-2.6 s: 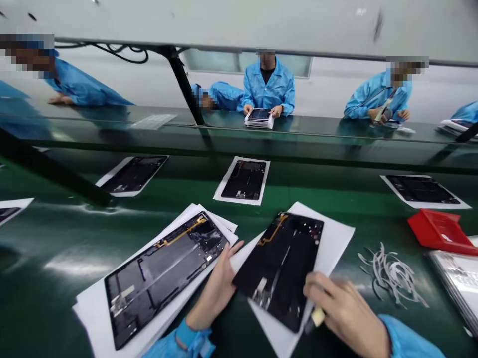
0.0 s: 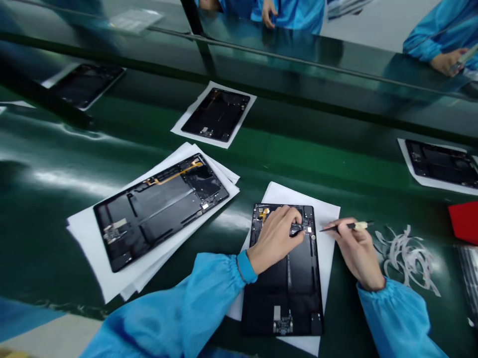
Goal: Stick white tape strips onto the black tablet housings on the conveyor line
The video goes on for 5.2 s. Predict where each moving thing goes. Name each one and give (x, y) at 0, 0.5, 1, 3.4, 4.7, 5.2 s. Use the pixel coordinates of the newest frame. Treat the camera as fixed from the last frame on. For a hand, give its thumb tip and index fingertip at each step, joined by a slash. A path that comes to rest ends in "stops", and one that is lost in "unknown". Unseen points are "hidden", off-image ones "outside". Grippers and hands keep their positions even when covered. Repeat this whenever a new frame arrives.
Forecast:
black tweezers with yellowish wrap: (351, 227) (290, 227) outside (446, 302) (299, 241) (294, 240)
white tape backing strip: hidden hidden (300, 311) (419, 274) hidden hidden
left hand: (300, 230)/(299, 226) (276, 302)/(277, 307) (308, 335)/(302, 325) (283, 331)/(295, 346) (285, 355)/(293, 317) (287, 356)/(294, 317)
right hand: (340, 224)/(332, 230) (288, 233)/(289, 232) outside/(300, 347) (437, 298)/(427, 287) (291, 240)/(286, 240) (291, 238)/(285, 240)

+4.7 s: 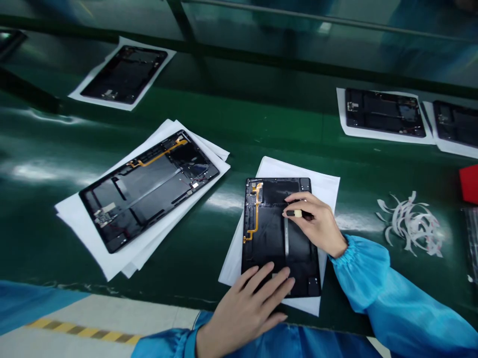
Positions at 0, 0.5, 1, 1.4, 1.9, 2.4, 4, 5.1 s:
black tablet housing on white sheet: (280, 237) (280, 237) (280, 237) (280, 237) (280, 237) (280, 237) (273, 231) (178, 58)
black tablet housing on white sheet: (385, 111) (385, 111) (385, 111) (385, 111) (385, 111) (385, 111) (385, 111) (305, 102)
black tweezers with yellowish wrap: (297, 213) (292, 212) (292, 214) (290, 213) (290, 214) (303, 204) hidden hidden
left hand: (288, 315)/(294, 283) (289, 316)/(295, 283) (288, 315)/(293, 282) (288, 315)/(291, 284) (290, 317)/(290, 283) (296, 279)/(281, 239) (250, 206)/(250, 189) (276, 88)/(272, 86)
right hand: (289, 213)/(283, 213) (289, 211)/(282, 213) (297, 214)/(282, 213) (298, 215)/(282, 213) (297, 215)/(282, 213) (297, 203)/(296, 197) unknown

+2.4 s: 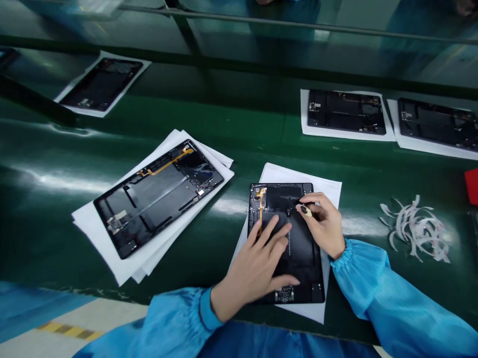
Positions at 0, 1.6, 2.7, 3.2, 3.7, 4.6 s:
black tablet housing on white sheet: (285, 243) (276, 237) (186, 77) stops
black tablet housing on white sheet: (346, 111) (346, 111) (306, 106) (281, 179) (286, 242) (286, 242)
black tweezers with yellowish wrap: (305, 210) hidden hidden (341, 234) (348, 232) (350, 224)
left hand: (300, 285)/(284, 244) (254, 213)/(254, 196) (277, 96)/(273, 95) (277, 208)/(279, 202) (279, 282)/(283, 288) (302, 210)/(305, 214)

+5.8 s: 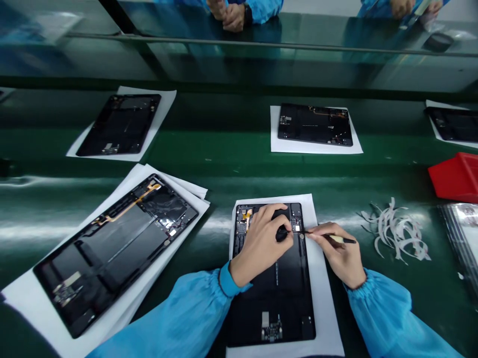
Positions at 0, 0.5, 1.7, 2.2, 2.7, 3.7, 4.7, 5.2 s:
black tweezers with yellowish wrap: (334, 238) (345, 225) hidden (313, 257) (434, 255) (291, 242) (283, 241) (283, 240)
white tape backing strip: hidden hidden hidden (294, 282) (409, 236) hidden hidden hidden
left hand: (286, 232)/(290, 233) (281, 232)/(284, 224) unknown
right hand: (312, 234)/(312, 236) (325, 220)/(313, 231) unknown

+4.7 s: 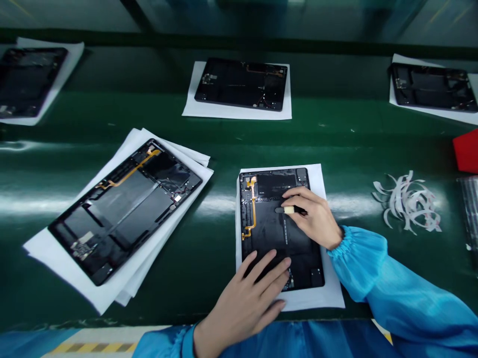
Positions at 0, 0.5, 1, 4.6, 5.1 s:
black tablet housing on white sheet: (241, 85) (241, 85) (241, 85) (283, 334) (261, 186)

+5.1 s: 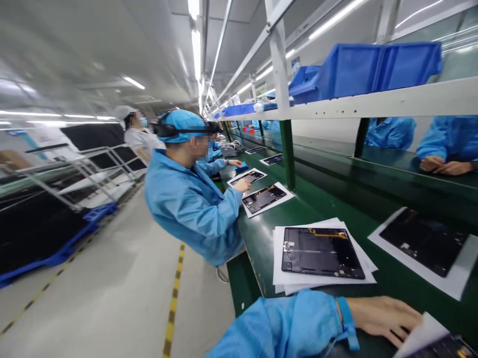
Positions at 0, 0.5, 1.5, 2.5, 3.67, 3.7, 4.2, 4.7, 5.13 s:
black tablet housing on white sheet: (444, 348) outside outside stops
left hand: (360, 274)/(358, 265) outside outside outside outside outside outside outside outside

